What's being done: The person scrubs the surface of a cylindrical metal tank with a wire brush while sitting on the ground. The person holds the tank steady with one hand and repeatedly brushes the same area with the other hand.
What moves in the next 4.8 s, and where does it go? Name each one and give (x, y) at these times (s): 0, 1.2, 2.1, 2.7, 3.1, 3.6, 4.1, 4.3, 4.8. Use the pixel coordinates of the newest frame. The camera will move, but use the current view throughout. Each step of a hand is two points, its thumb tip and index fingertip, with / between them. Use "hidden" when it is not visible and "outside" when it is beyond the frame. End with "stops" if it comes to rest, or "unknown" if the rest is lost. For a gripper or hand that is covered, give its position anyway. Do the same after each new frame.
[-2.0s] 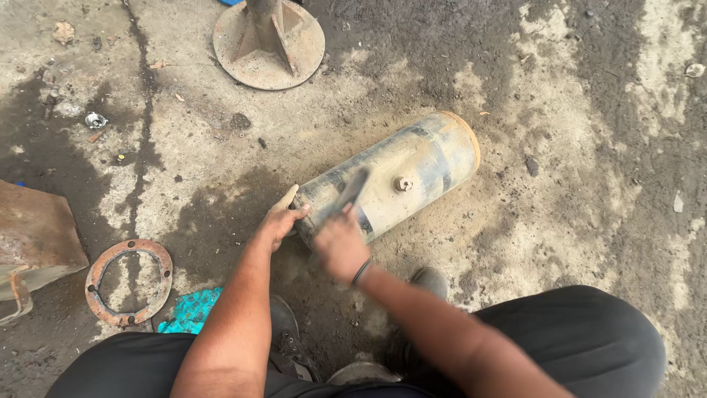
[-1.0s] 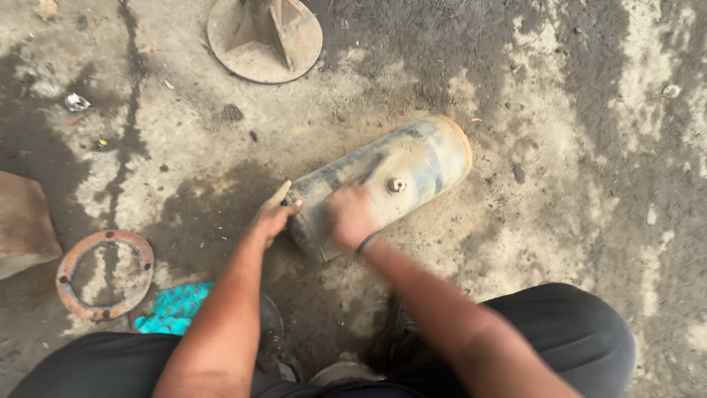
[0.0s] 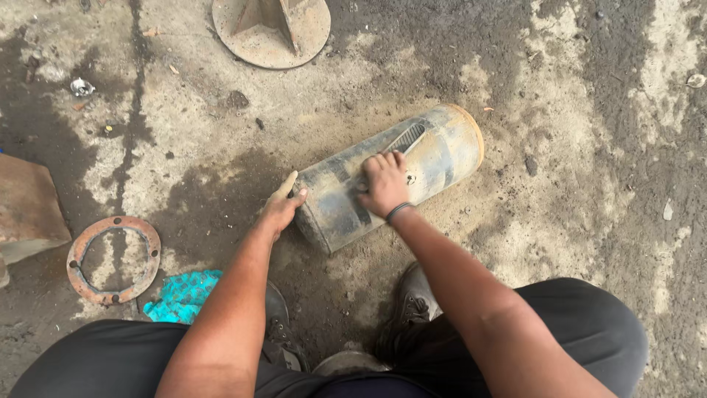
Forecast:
wire brush: (392, 156) (334, 198) (396, 151) (388, 153) (346, 194) (316, 214) (304, 228) (385, 160) (370, 173)
right hand: (354, 183)/(362, 174) (319, 245)/(321, 233) (345, 179)/(365, 170) (339, 181)/(356, 173) (316, 220)/(321, 208) (287, 265)/(292, 245) (295, 280)/(287, 260) (341, 192)/(357, 177) (344, 209)/(350, 199)

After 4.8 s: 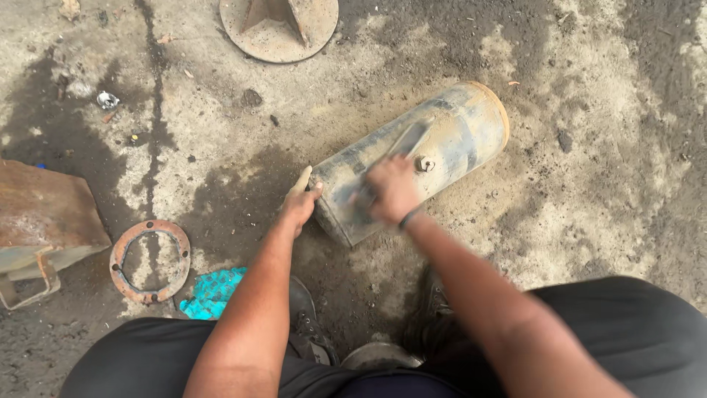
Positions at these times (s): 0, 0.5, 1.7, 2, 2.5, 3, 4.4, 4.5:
wire brush: (392, 163) (374, 177) (404, 149) (344, 215) (367, 193) (384, 172) (385, 166) (412, 143)
right hand: (366, 201)/(372, 190) (335, 217)/(344, 205) (357, 184)/(378, 174) (304, 259)/(323, 238) (322, 230)/(344, 217) (340, 200)/(354, 191) (339, 202)/(346, 192) (359, 175)/(379, 163)

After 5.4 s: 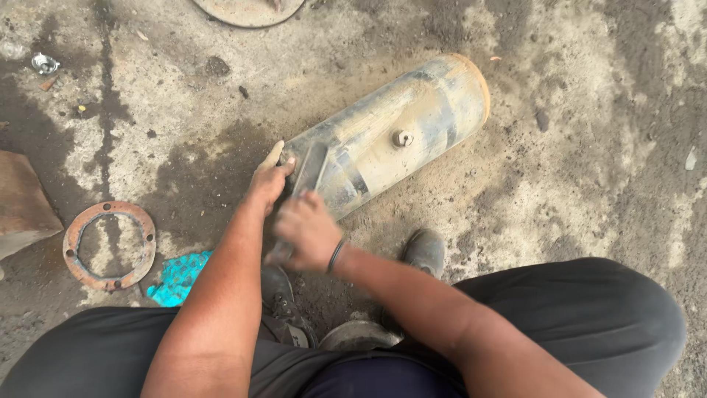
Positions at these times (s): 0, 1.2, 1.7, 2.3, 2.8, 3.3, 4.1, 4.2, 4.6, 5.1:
wire brush: (302, 201) (322, 171) (298, 202) (307, 194) (296, 208) (321, 174) (344, 151) (387, 113) (319, 181) (304, 198)
right hand: (271, 258)/(284, 231) (295, 228)/(316, 202) (277, 257)/(288, 232) (287, 244)/(287, 220) (276, 260)/(283, 236) (285, 224)/(299, 206) (303, 198)/(316, 179) (333, 158)/(353, 135) (285, 235)/(303, 217) (272, 249)/(290, 225)

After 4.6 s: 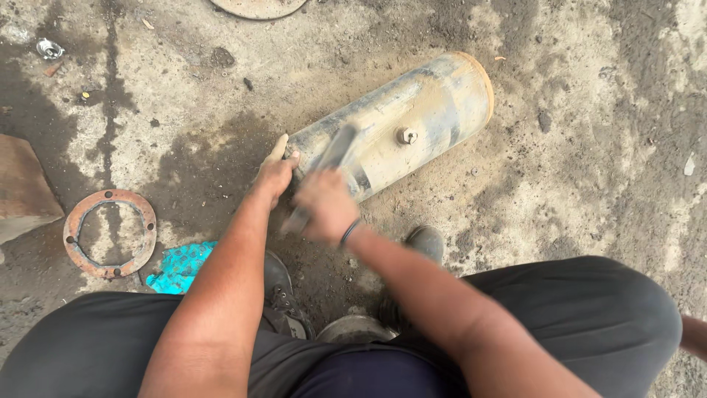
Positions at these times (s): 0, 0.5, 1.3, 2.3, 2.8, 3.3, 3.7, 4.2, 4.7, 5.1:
wire brush: (324, 177) (309, 193) (389, 110) (350, 148) (311, 180) (312, 178) (339, 147) (368, 131) (391, 109) (376, 130)
right hand: (289, 229)/(307, 212) (276, 242)/(294, 219) (333, 149)/(356, 130) (318, 180)/(325, 185) (282, 236)/(288, 207) (276, 234)/(285, 192) (302, 194)/(321, 154) (319, 162)/(344, 122) (341, 142)/(362, 108) (331, 172)/(355, 141)

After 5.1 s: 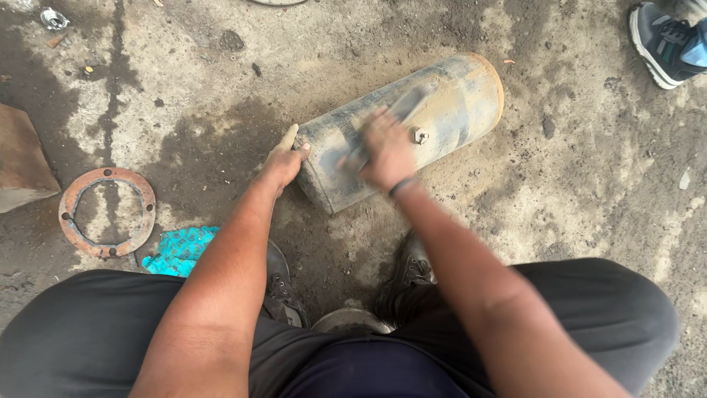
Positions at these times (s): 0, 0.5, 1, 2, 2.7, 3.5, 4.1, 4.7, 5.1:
wire brush: (389, 126) (364, 152) (336, 163) (338, 168) (328, 173) (428, 108) (428, 113) (400, 129) (415, 114)
right hand: (341, 165)/(367, 136) (331, 176)/(345, 138) (308, 216)/(319, 173) (300, 209)/(317, 160) (308, 215)/(323, 164) (373, 129)/(405, 87) (377, 130)/(409, 93) (352, 146)/(367, 128) (364, 145)/(385, 106)

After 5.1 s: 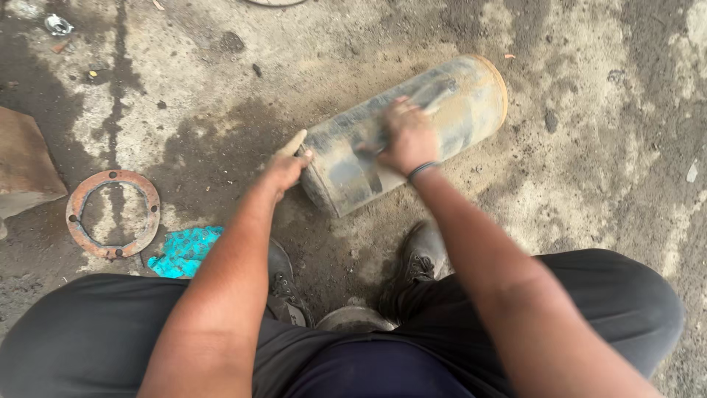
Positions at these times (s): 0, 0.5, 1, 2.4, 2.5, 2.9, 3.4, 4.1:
wire brush: (415, 116) (386, 136) (344, 173) (400, 122) (336, 170) (438, 103) (418, 118) (374, 148)
left hand: (308, 158)/(300, 136) (305, 156)/(301, 138) (299, 155)/(300, 139) (301, 152)/(295, 135) (299, 149)/(296, 133) (303, 150)/(299, 134) (296, 146)/(293, 132) (327, 168)/(305, 129)
right hand: (365, 148)/(386, 108) (347, 168)/(364, 130) (322, 195)/(323, 153) (351, 150)/(369, 133) (294, 218)/(310, 166) (379, 129)/(413, 90) (361, 148)/(389, 124) (339, 184)/(354, 144)

